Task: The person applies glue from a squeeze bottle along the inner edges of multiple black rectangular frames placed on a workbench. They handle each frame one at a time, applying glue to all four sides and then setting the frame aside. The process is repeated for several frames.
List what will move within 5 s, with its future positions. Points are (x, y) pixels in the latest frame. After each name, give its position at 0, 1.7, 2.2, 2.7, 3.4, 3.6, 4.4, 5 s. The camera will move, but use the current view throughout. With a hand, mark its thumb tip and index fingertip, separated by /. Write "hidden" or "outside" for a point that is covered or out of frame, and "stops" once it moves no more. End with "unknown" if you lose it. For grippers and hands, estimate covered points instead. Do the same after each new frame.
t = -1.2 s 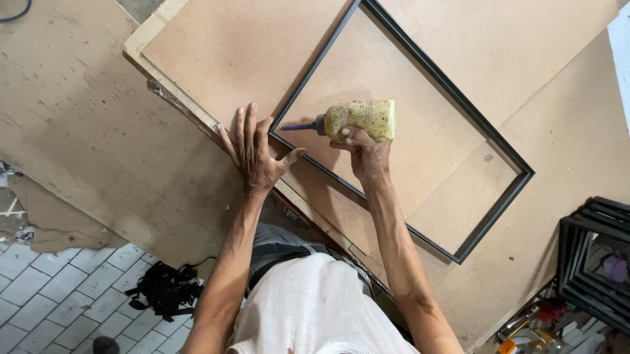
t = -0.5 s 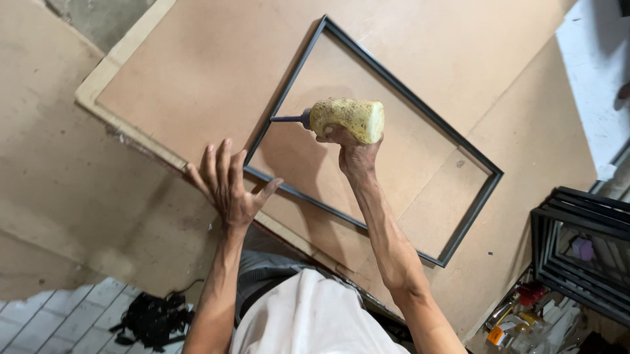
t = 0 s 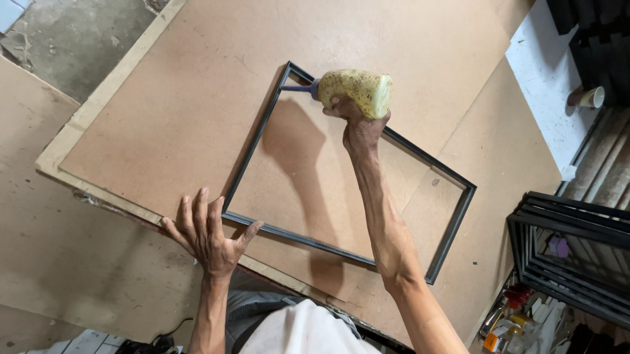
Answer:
yellowish glue squeeze bottle with purple nozzle: (352, 91) (476, 203) (441, 293) (445, 270) (243, 165) (268, 170) (467, 293) (455, 317)
black rectangular frame: (350, 179) (350, 179) (350, 179) (350, 179) (350, 179) (350, 179) (373, 215) (556, 137)
left hand: (261, 223)/(220, 198) (225, 206)/(175, 186) unknown
right hand: (342, 98)/(348, 83) (468, 200)/(488, 190) (430, 288)/(450, 275) (432, 280)/(438, 262) (248, 180)/(251, 145) (263, 189)/(268, 160) (461, 292)/(463, 294) (462, 323)/(460, 309)

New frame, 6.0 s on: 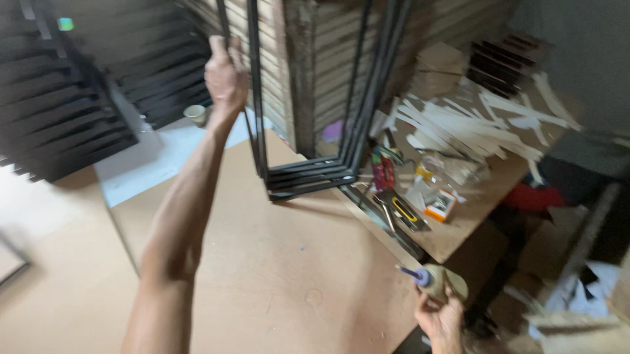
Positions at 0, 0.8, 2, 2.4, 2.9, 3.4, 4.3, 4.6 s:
yellowish glue squeeze bottle with purple nozzle: (439, 283) (469, 287) (406, 310) (431, 343) (455, 352) (414, 324) outside outside
black rectangular frame: (281, 69) (76, 207) outside outside stops
left hand: (234, 27)/(226, 34) (80, 169)/(65, 161) outside/(212, 333) (363, 148)/(340, 105) (310, 172)/(308, 145) (307, 229)/(310, 208) outside unknown
right hand: (446, 282)/(438, 272) (478, 292)/(471, 278) (417, 315)/(412, 309) (438, 346)/(434, 342) outside/(455, 352) (419, 328)/(420, 328) outside outside

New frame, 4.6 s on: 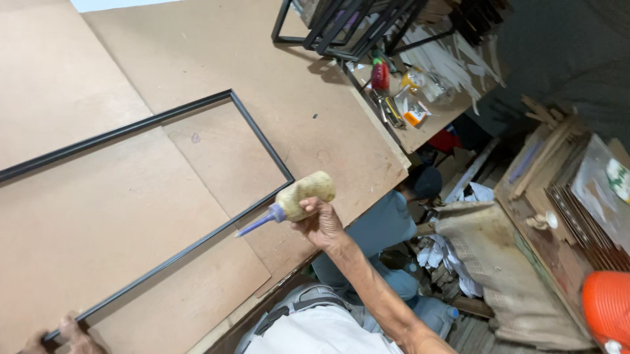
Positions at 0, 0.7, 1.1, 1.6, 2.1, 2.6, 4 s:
yellowish glue squeeze bottle with purple nozzle: (303, 196) (136, 240) (82, 296) (90, 293) (41, 222) (4, 222) (249, 131)
right hand: (303, 203)/(305, 200) (142, 258)/(117, 239) (90, 312)/(66, 294) (101, 308)/(71, 293) (43, 230)/(29, 222) (2, 241)/outside (244, 132)/(240, 116)

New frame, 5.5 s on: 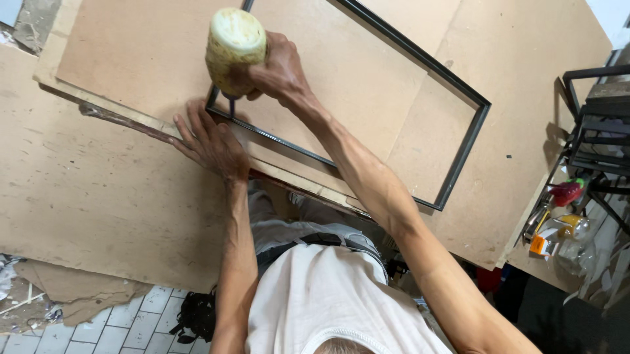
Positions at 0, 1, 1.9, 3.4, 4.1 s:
yellowish glue squeeze bottle with purple nozzle: (235, 51) (429, 183) (511, 201) (500, 195) (482, 271)
black rectangular frame: (349, 88) (349, 88) (349, 88) (390, 42) outside
left hand: (220, 122)/(198, 101) (193, 118)/(167, 98) (194, 110)/(164, 98) (320, 91)/(319, 76) (604, 153)/outside
right hand: (236, 66)/(237, 37) (416, 190)/(422, 175) (501, 205)/(505, 200) (506, 200)/(500, 186) (486, 277)/(486, 268)

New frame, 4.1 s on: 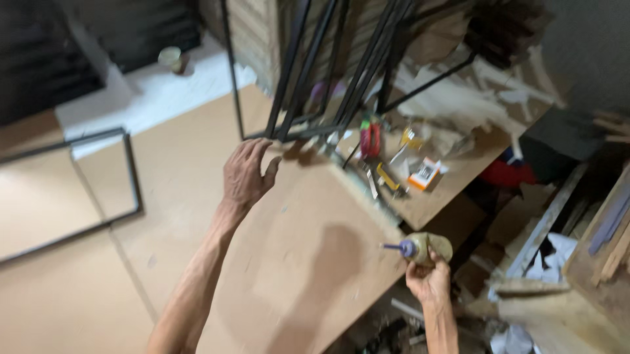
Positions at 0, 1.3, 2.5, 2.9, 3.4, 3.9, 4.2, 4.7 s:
yellowish glue squeeze bottle with purple nozzle: (425, 248) (457, 234) (453, 238) (392, 247) outside outside outside outside
black rectangular frame: hidden (260, 89) (61, 256) outside outside outside outside outside
left hand: (274, 157)/(265, 139) (194, 75)/(185, 57) outside outside outside outside outside outside
right hand: (433, 248)/(425, 241) (461, 237)/(455, 230) (458, 244)/(450, 232) (391, 262)/(383, 239) outside/(26, 350) outside outside outside

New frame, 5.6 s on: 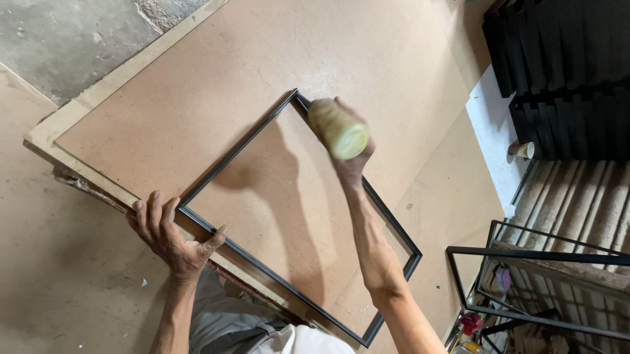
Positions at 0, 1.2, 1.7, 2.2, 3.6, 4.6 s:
yellowish glue squeeze bottle with purple nozzle: (338, 128) (435, 276) (394, 319) outside (330, 282) outside
black rectangular frame: (303, 218) (303, 218) (303, 218) (303, 218) (303, 218) (388, 165)
left hand: (226, 229)/(177, 199) (202, 213)/(155, 187) unknown
right hand: (320, 128)/(338, 107) (423, 268)/(443, 265) (384, 312)/(404, 300) outside/(386, 347) (334, 279)/(331, 266) outside

